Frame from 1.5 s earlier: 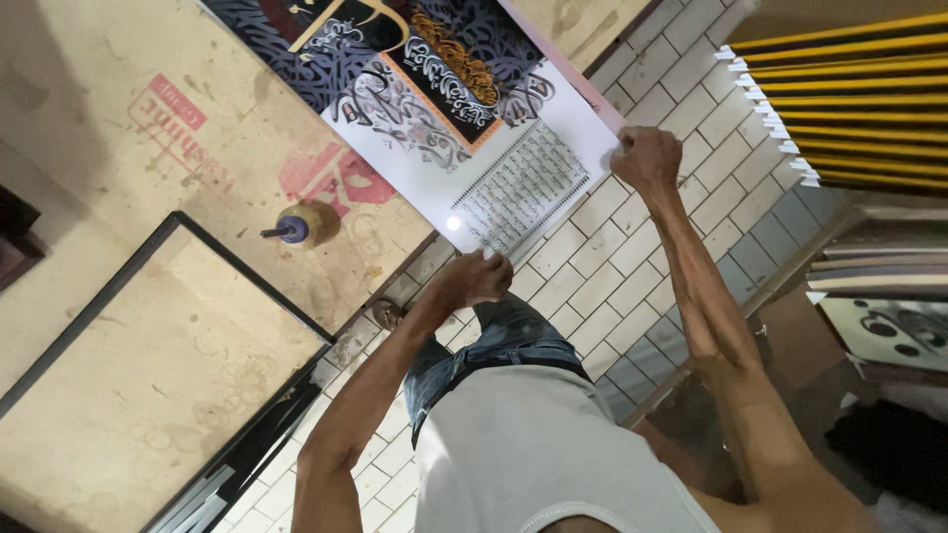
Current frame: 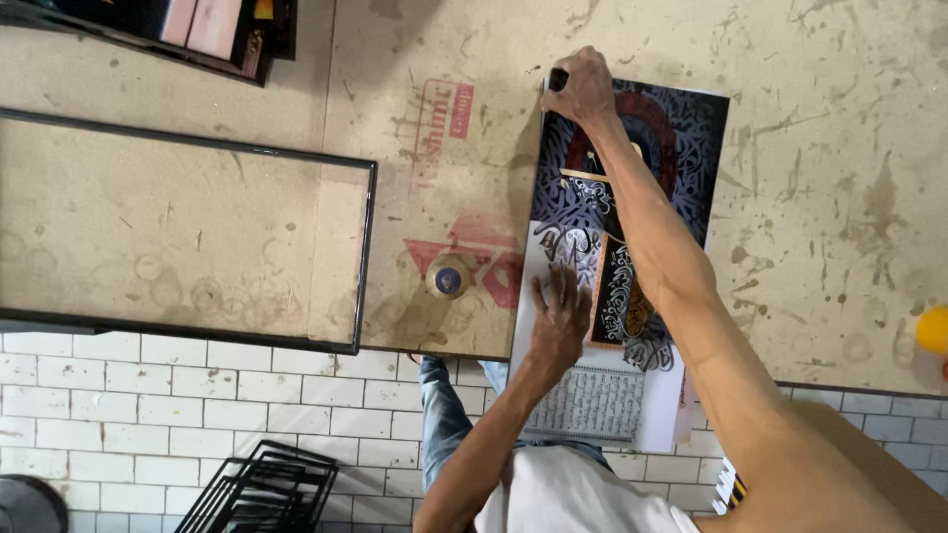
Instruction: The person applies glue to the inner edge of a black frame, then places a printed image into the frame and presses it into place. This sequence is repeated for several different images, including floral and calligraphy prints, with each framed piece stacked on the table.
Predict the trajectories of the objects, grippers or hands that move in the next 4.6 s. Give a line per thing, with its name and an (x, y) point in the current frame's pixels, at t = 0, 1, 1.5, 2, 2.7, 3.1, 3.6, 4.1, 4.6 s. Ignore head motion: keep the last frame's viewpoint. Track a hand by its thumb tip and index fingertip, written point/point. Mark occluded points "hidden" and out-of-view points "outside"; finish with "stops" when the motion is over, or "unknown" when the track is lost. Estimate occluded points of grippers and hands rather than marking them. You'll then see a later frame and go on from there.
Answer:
calligraphy print: (619, 259) (623, 257) (627, 250) (669, 252) (222, 217) (204, 247) (227, 242) (226, 216) (222, 211)
left hand: (575, 321)/(582, 288) (582, 314)/(585, 285) (586, 315)/(588, 285) (583, 283)/(583, 261) (125, 352)/(136, 343) outside (9, 290)/(17, 282) (37, 245)/(22, 235) (43, 263)/(6, 247)
right hand: (536, 88)/(548, 76) (550, 51)/(568, 59) (545, 39)/(579, 55) (643, 44)/(678, 23) (486, 419)/(507, 364) (447, 285)/(456, 250) (430, 257)/(447, 226) (418, 243)/(436, 213) (421, 237)/(440, 208)

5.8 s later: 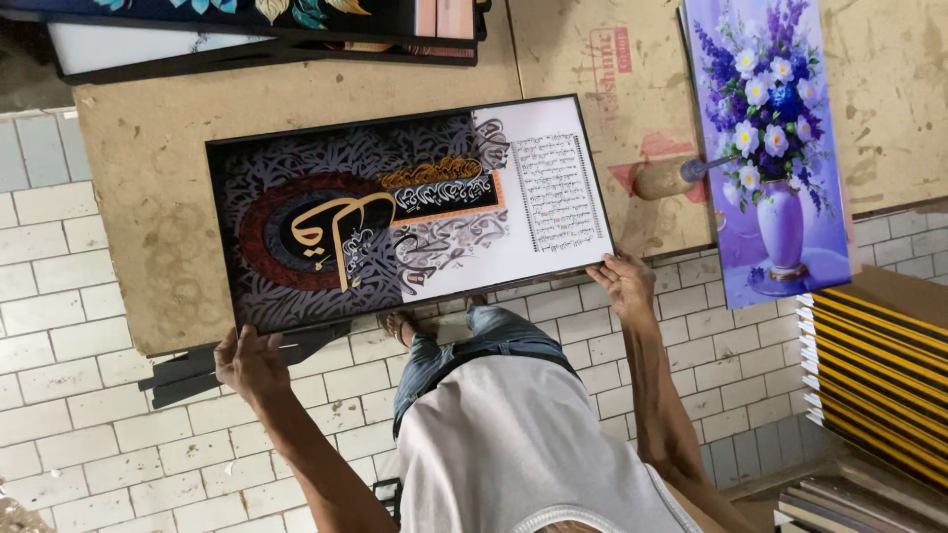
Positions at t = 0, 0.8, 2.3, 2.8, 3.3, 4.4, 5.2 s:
calligraphy print: (412, 212) (410, 206) (424, 208) (421, 220) (326, 77) outside outside
black rectangular frame: (412, 212) (409, 206) (421, 207) (419, 220) (321, 73) outside outside
left hand: (244, 327)/(234, 331) (263, 305)/(206, 304) (318, 266)/(241, 246) (244, 272)/(243, 271) (126, 187)/(117, 181) (133, 107)/(79, 90) (332, 58)/(322, 26)
right hand: (610, 258)/(605, 249) (592, 223)/(622, 192) (539, 186)/(575, 129) (570, 204)/(574, 194) (518, 23)/(529, 14) (498, 30)/(500, 5) outside

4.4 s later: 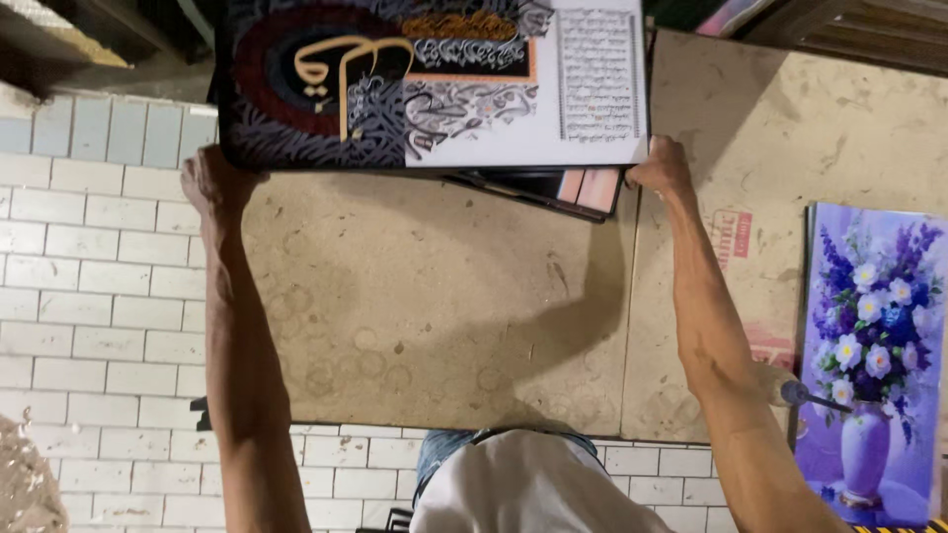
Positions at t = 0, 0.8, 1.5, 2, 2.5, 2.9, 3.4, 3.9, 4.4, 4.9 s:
calligraphy print: (434, 71) (442, 68) (447, 52) stops
black rectangular frame: (434, 71) (441, 67) (514, 81) stops
black rectangular frame: hidden hidden hidden hidden (287, 420) (281, 432) (247, 472) (402, 372) (469, 299) (474, 291)
glue bottle with blue nozzle: (776, 386) (776, 386) (776, 386) (776, 386) (776, 386) (776, 386) (776, 386) (776, 386) (776, 386) (722, 341)
left hand: (278, 173)/(239, 151) (466, 176)/(467, 149) (438, 297)/(421, 282) (299, 418)/(291, 423) (285, 389)/(305, 396) (277, 408)/(285, 403) (253, 458)/(261, 456) (529, 515)/(517, 466) (474, 392)/(477, 379) (373, 370)/(301, 379)
right hand: (623, 177)/(631, 155) outside (532, 211)/(541, 179) (516, 386)/(508, 366) (531, 446)/(528, 423) (489, 429)/(486, 407) (467, 458)/(459, 429) (599, 429)/(594, 418) (765, 404)/(702, 372) (733, 347)/(710, 317)

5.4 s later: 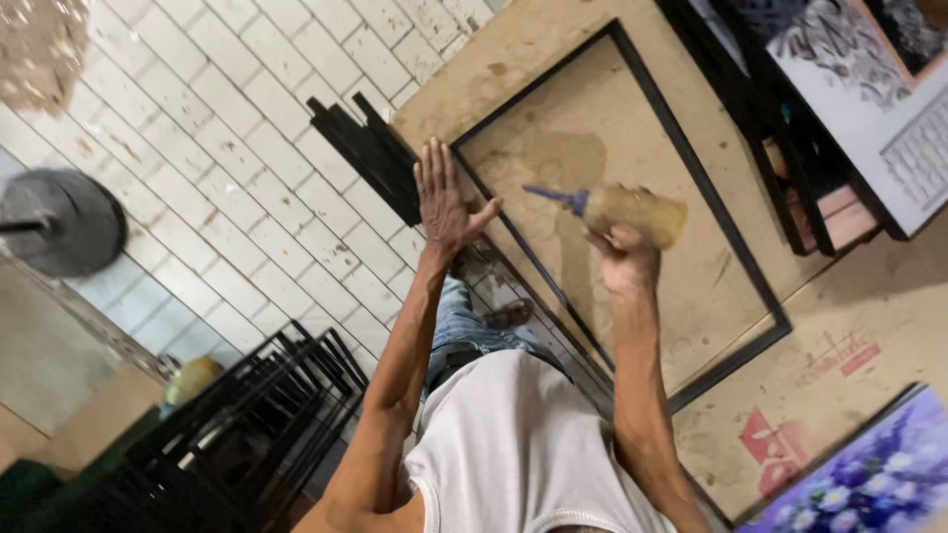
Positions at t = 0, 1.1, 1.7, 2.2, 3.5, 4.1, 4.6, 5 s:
glue bottle with blue nozzle: (630, 215) (584, 154) (696, 53) (724, 211) (702, 426) (639, 474) (691, 421) (634, 296)
left hand: (502, 197)/(444, 142) (511, 238)/(452, 172) (512, 237)/(454, 170) (488, 223)/(436, 155) (464, 206)/(414, 138) (458, 207)/(403, 139) (470, 212)/(416, 142) (488, 217)/(433, 145)
right hand: (618, 234)/(640, 187) (563, 177)/(596, 136) (665, 66)/(719, 29) (688, 219)/(729, 191) (673, 419)/(709, 404) (606, 470)/(643, 457) (651, 423)/(677, 403) (594, 316)/(611, 286)

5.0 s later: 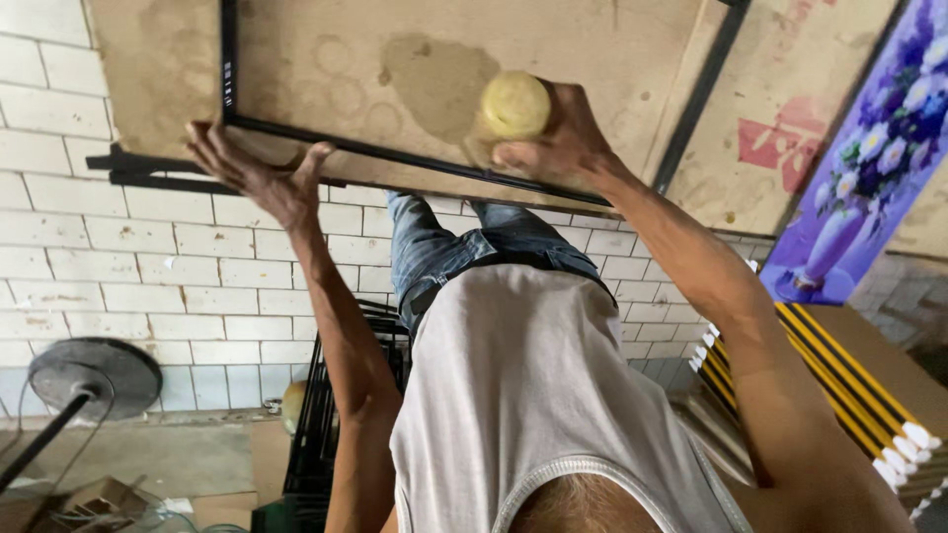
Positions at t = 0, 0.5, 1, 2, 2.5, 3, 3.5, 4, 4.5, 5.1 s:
glue bottle with blue nozzle: (512, 110) (220, 44) (527, 123) (788, 137) stops
purple flower vase print: (874, 163) (874, 163) (874, 163) (874, 163) (874, 163) (888, 172) (912, 198) (863, 250) (828, 337) (784, 158)
left hand: (328, 133)/(194, 108) (344, 130)/(209, 103) (342, 143)/(227, 116) (498, 182)/(490, 157) (687, 284)/(701, 284) (668, 276)/(684, 273) (695, 291)/(717, 288) (741, 272)/(763, 262) (744, 205)/(745, 181) (480, 140)/(439, 103)
right hand: (499, 155)/(495, 108) (224, 51)/(231, 47) (515, 144)/(523, 97) (759, 162)/(736, 131) (824, 316)/(842, 309) (804, 301)/(810, 290) (821, 301)/(821, 304) (713, 347)/(710, 336) (714, 411)/(711, 402) (828, 290)/(852, 273)

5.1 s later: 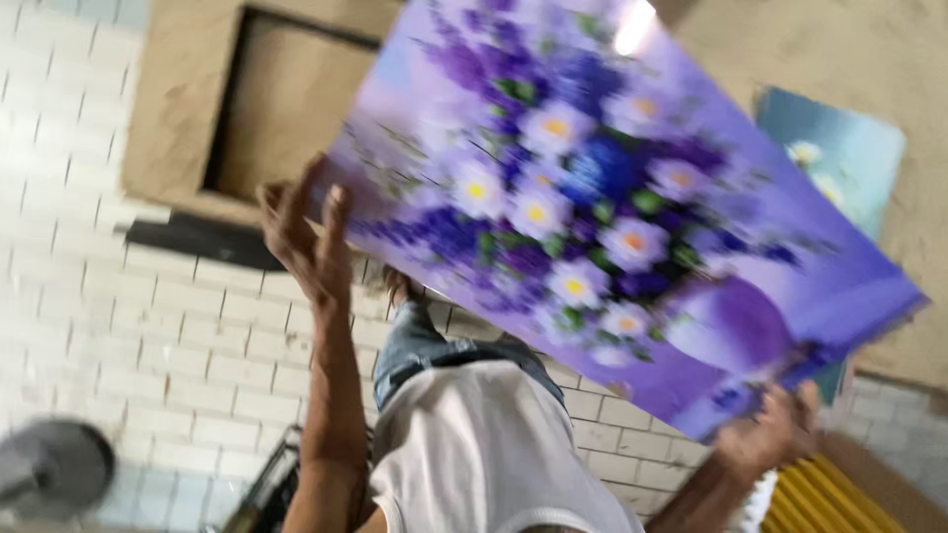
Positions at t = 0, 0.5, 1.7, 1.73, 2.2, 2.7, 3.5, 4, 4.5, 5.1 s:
black rectangular frame: (341, 118) (341, 118) (448, 157) (449, 157) (450, 156) (447, 162) (423, 179) (420, 184) (418, 185) (420, 201)
purple flower vase print: (592, 207) (399, 169) (402, 138) (403, 138) (409, 137) (426, 152) (395, 143) (399, 150) (404, 156) (413, 173)
left hand: (346, 184)/(321, 159) (253, 196)/(224, 185) (281, 178)/(246, 158) (280, 174)/(245, 153) (260, 58)/(251, 36) (76, 49)/(87, 77) (229, 207)/(225, 199) (231, 210)/(226, 200) (283, 174)/(236, 112) (287, 178)/(255, 119)
right hand: (766, 391)/(788, 372) (610, 248)/(619, 239) (588, 222)/(594, 206) (588, 224)/(598, 205) (588, 232)/(610, 207) (598, 231)/(619, 213) (599, 297)/(600, 297) (594, 291)/(593, 288) (576, 168)/(620, 98) (562, 173)/(587, 113)

